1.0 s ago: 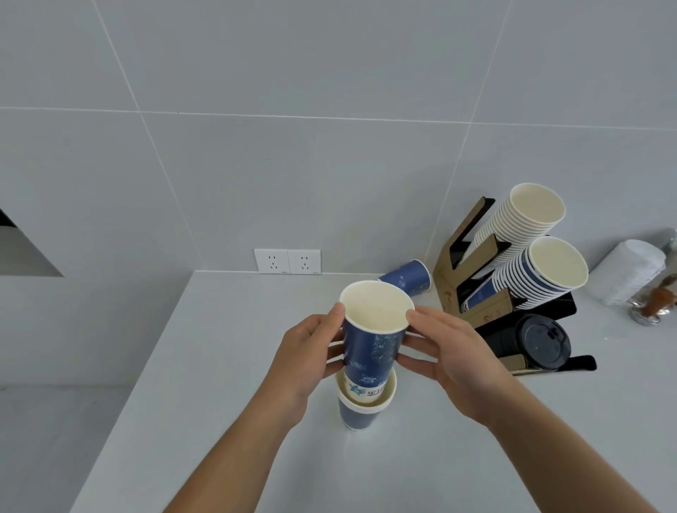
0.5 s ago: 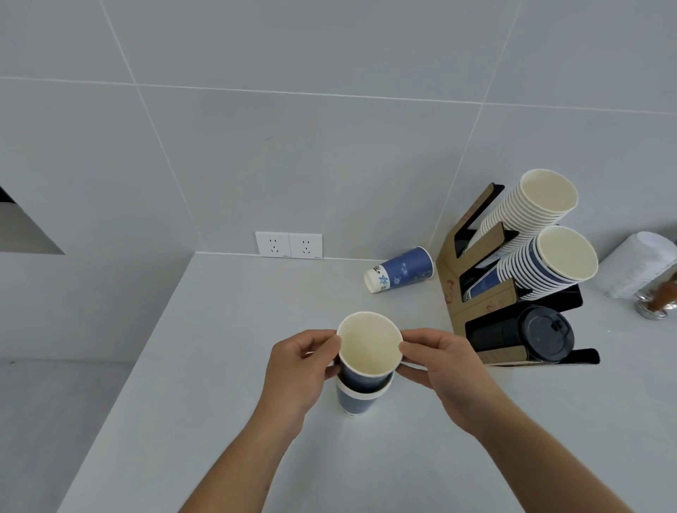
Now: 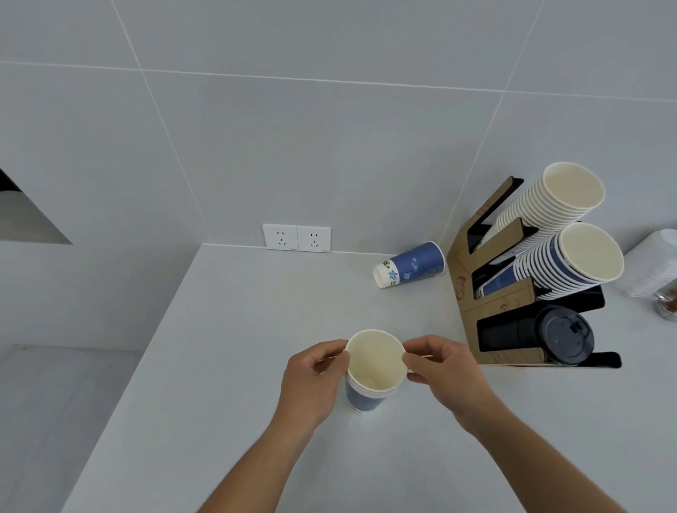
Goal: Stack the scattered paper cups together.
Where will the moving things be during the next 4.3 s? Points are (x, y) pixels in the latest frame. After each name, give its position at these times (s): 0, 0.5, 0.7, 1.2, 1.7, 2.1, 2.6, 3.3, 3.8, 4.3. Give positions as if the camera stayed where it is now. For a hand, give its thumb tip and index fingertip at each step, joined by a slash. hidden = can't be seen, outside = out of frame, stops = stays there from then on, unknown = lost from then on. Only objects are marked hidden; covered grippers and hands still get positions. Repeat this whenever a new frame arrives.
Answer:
blue paper cup with white base: (409, 265) (409, 265) (409, 265) (409, 265) (409, 265) (413, 263) (407, 251) (403, 237) (380, 316) (375, 354)
left hand: (347, 355)/(355, 343) (342, 348)/(357, 340) (343, 346)/(356, 338) (337, 295)/(344, 295) (374, 257)/(374, 257) (392, 265)/(390, 259) (389, 263)/(392, 246) (378, 270)/(380, 227) (370, 356)/(358, 297) (359, 380)/(357, 326)
right hand: (404, 356)/(397, 352) (400, 363)/(388, 350) (401, 364)/(387, 347) (422, 302)/(416, 294) (408, 273)/(407, 276) (407, 268)/(405, 272) (403, 261)/(404, 262) (400, 263)/(412, 232) (379, 356)/(393, 303) (384, 382)/(394, 326)

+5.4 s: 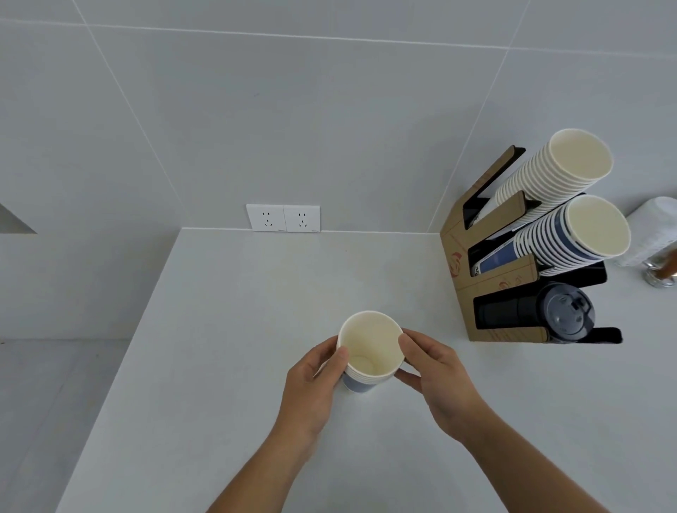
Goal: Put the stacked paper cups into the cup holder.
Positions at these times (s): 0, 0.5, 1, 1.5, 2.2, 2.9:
short stack of blue paper cups: (363, 380) (397, 338) (528, 260) outside (572, 237) (545, 251)
blue paper cup with white base: (370, 348) (438, 313) outside outside outside (646, 219)
left hand: (347, 347)/(351, 335) (405, 315)/(404, 294) outside/(652, 191) outside (668, 188)/outside (613, 217)/(650, 207)
right hand: (400, 334)/(384, 329) (468, 299)/(461, 287) outside outside outside (654, 214)/(643, 200)

